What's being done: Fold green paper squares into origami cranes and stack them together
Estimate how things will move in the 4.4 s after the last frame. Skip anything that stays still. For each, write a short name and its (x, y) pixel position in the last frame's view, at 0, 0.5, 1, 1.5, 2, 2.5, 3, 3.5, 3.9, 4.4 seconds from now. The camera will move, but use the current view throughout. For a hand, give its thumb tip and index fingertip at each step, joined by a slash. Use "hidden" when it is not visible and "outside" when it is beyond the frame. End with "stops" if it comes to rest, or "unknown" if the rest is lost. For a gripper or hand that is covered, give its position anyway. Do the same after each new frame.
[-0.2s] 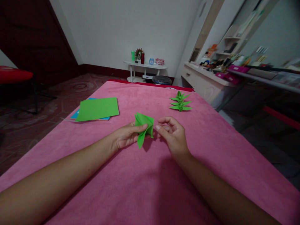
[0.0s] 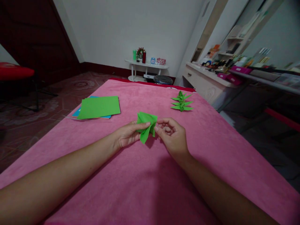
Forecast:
partly folded green origami paper: (147, 126) (150, 128) (151, 127) (152, 129) (151, 130) (152, 128) (150, 130) (150, 130) (149, 129) (147, 129)
left hand: (150, 125)/(155, 124) (150, 125)/(153, 124) (148, 122)/(155, 124) (149, 130)/(155, 127) (149, 131)/(154, 126) (149, 130)/(154, 125) (154, 131)/(155, 125) (153, 131)/(153, 125) (154, 130)/(153, 124) (154, 133)/(153, 125)

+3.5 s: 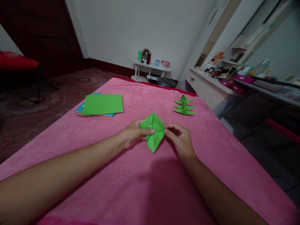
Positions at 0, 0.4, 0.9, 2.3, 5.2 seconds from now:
partly folded green origami paper: (153, 131) (152, 130) (151, 130) (149, 127) hidden
right hand: (165, 130)/(164, 130) (163, 131)/(160, 131) (160, 134)/(160, 133) (158, 136)/(159, 132) unknown

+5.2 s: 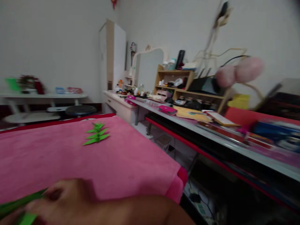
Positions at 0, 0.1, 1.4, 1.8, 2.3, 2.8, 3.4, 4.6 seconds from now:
partly folded green origami paper: hidden (1, 222) (21, 207) (20, 204) (15, 203) (10, 206) (17, 205) (10, 215)

